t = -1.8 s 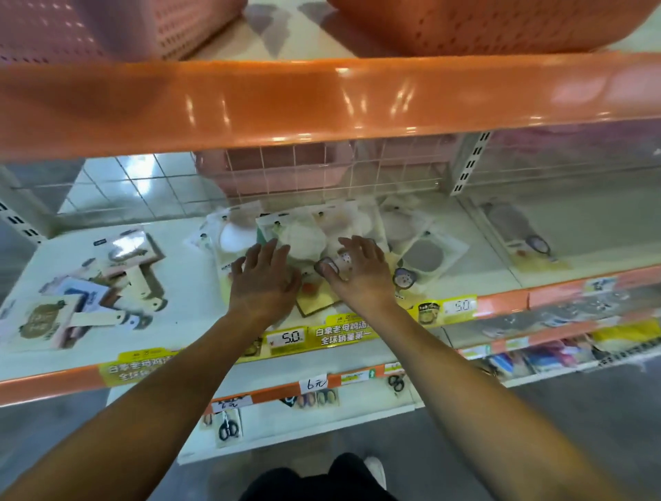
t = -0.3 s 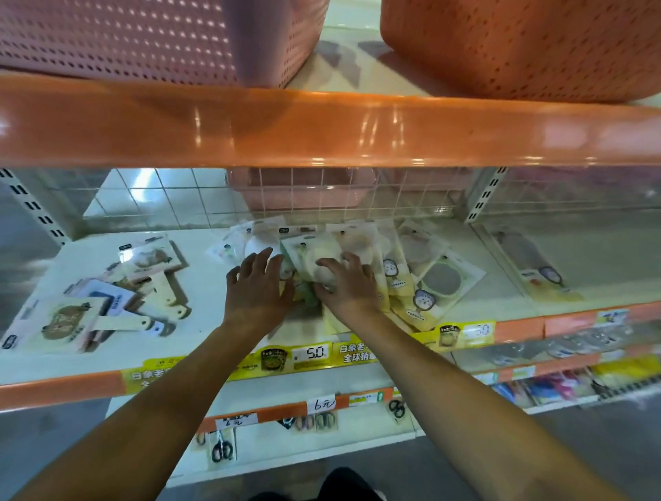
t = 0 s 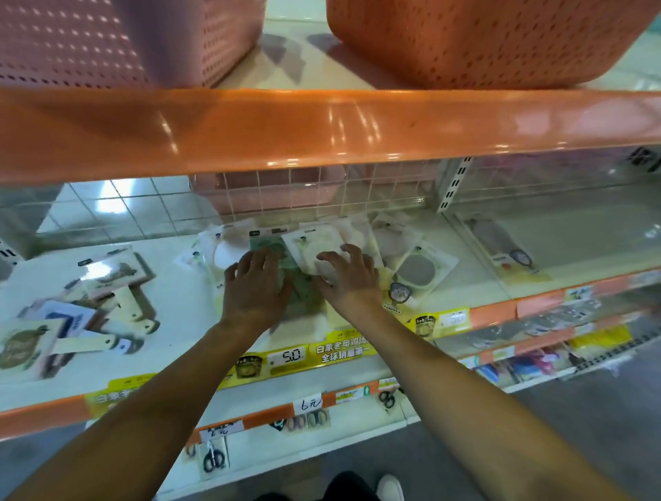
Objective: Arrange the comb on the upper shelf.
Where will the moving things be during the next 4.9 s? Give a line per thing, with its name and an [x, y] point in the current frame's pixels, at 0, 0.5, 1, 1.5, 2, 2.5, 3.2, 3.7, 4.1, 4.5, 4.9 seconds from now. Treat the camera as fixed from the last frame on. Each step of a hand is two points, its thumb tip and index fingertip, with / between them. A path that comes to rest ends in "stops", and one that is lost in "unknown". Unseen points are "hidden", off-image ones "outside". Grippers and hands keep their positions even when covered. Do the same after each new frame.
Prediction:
green oval hand mirror in yellow packet: [325, 267] [432, 252] [480, 248] [487, 253] [497, 256] stops
green square hand mirror: [284, 263] [284, 263] [284, 263] [284, 263] [284, 263] [284, 263] [278, 257] [275, 255] [286, 260] [282, 261] [173, 278]
left hand: [288, 277]/[275, 255] [401, 262]/[391, 239] [450, 258]/[436, 239] [450, 261]/[437, 241] [413, 261]/[400, 240] [340, 267]/[323, 247] [260, 290]/[240, 270] [236, 292]/[217, 271] [262, 293]/[243, 273] [254, 298]/[233, 280] [125, 327]/[97, 310]
right hand: [316, 277]/[320, 257] [430, 259]/[434, 241] [480, 253]/[482, 236] [483, 258]/[488, 247] [442, 247]/[449, 229] [366, 254]/[372, 229] [279, 268]/[289, 240] [253, 276]/[268, 255] [282, 287]/[287, 266] [276, 289]/[283, 265] [165, 307]/[176, 279]

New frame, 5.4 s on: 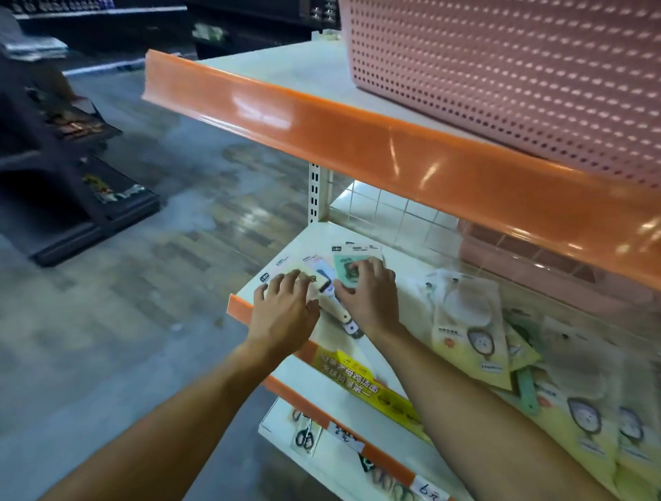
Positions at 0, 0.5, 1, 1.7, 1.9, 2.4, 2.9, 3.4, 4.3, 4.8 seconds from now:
cream oval hand mirror in yellow packet: [473, 329] [473, 329] [473, 329] [467, 321] [469, 321] [496, 331] [660, 414] outside outside outside
left hand: [315, 299]/[308, 275] [341, 297]/[334, 275] [426, 326]/[420, 297] [423, 319]/[417, 293] [425, 320]/[420, 292] [455, 337]/[453, 306] [615, 423]/[605, 382] outside outside outside
right hand: [337, 283]/[354, 273] [364, 284]/[382, 271] [441, 326]/[460, 310] [435, 334]/[456, 310] [441, 333]/[459, 311] [473, 341]/[487, 327] [639, 430]/[660, 411] outside outside outside

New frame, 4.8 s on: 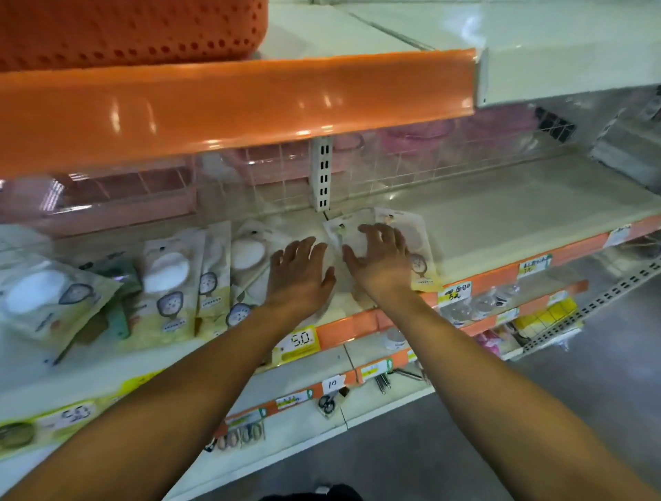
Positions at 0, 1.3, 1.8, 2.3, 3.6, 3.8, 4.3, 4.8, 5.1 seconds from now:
green oval hand mirror in yellow packet: [54, 294] [54, 294] [54, 294] [87, 293] [104, 319] [171, 304] [355, 272] [388, 244] [386, 250]
left hand: [329, 268]/[321, 243] [83, 326]/[67, 299] [13, 356]/outside outside [3, 382]/outside [78, 360]/[66, 327] [281, 309]/[277, 277] [343, 280]/[334, 253] [337, 281]/[326, 256]
right hand: [347, 248]/[363, 229] [121, 300]/[142, 271] [46, 326]/[73, 286] outside/[21, 297] [32, 364]/[62, 329] [120, 343]/[141, 311] [331, 294]/[355, 271] [372, 255]/[393, 237] [363, 263]/[389, 236]

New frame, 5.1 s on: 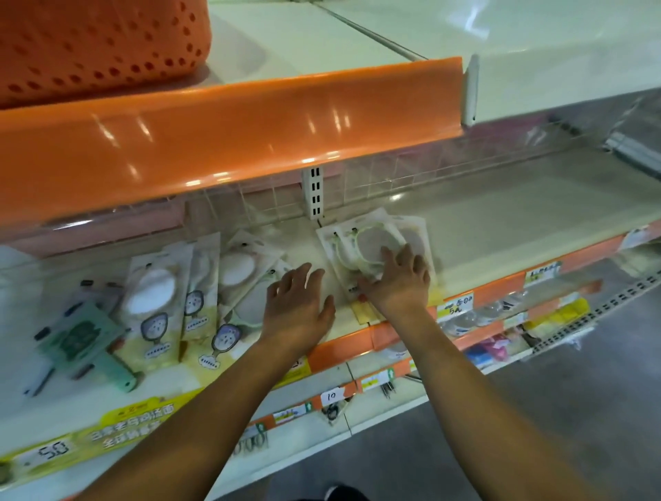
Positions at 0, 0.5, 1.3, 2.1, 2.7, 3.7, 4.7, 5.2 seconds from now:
green square hand mirror: [83, 342] [83, 342] [83, 342] [67, 344] [26, 350] outside outside outside
left hand: [330, 297]/[319, 269] [260, 305]/[248, 276] [65, 370]/[41, 346] [5, 388]/outside outside outside outside outside
right hand: [359, 275]/[386, 245] [291, 287]/[308, 256] [103, 341]/[124, 299] [47, 383]/[59, 336] outside/[21, 347] outside outside outside/[14, 341]

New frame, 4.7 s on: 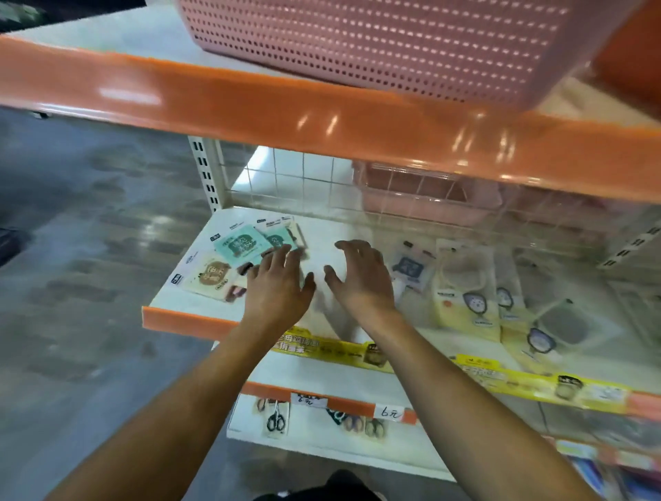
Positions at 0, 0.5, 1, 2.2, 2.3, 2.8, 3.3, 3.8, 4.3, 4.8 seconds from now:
lavender square hand mirror: [409, 269] [409, 269] [408, 268] [333, 255] [311, 252] [227, 274] [227, 285] [224, 290] stops
left hand: [309, 277]/[297, 252] [371, 287]/[361, 261] [365, 285]/[354, 260] [303, 284]/[288, 260] [284, 287]/[267, 262] [196, 312]/[178, 292] [209, 305]/[193, 283] [310, 288]/[301, 260] [413, 299]/[406, 272] [458, 315]/[446, 288]
right hand: [328, 267]/[338, 244] [392, 287]/[402, 269] [388, 286]/[396, 270] [325, 274]/[332, 257] [302, 274]/[311, 256] [222, 299]/[226, 280] [239, 295]/[237, 284] [333, 281]/[339, 260] [433, 296]/[444, 276] [484, 307]/[490, 286]

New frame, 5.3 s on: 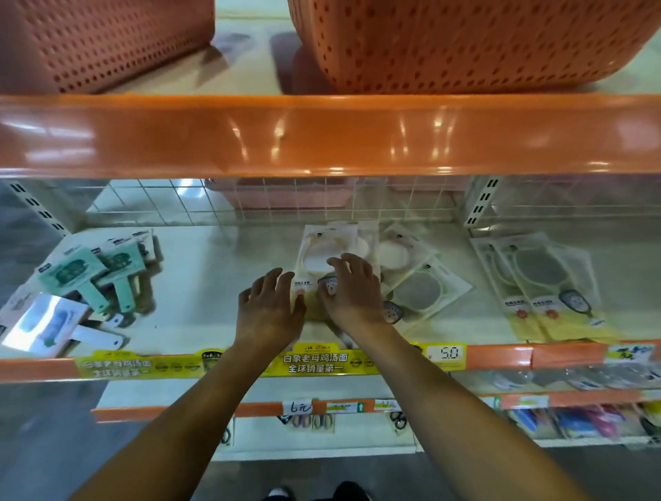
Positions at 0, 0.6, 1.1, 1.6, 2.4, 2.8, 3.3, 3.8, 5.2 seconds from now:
cream oval hand mirror in yellow packet: [323, 263] [322, 279] [317, 276] [348, 270] [523, 275] [582, 282] [590, 290] stops
left hand: [301, 298]/[288, 276] [285, 286]/[277, 262] [279, 284]/[274, 261] [310, 286]/[309, 260] [467, 281]/[461, 257] [503, 281]/[492, 260] [490, 282]/[480, 259] [400, 281]/[390, 256] [305, 273]/[294, 250]
right hand: [322, 284]/[331, 260] [296, 292]/[323, 271] [299, 292]/[310, 275] [328, 277]/[343, 265] [504, 268]/[514, 262] [562, 271]/[574, 271] [543, 264]/[556, 254] [433, 259]/[441, 239] [309, 281]/[331, 265]

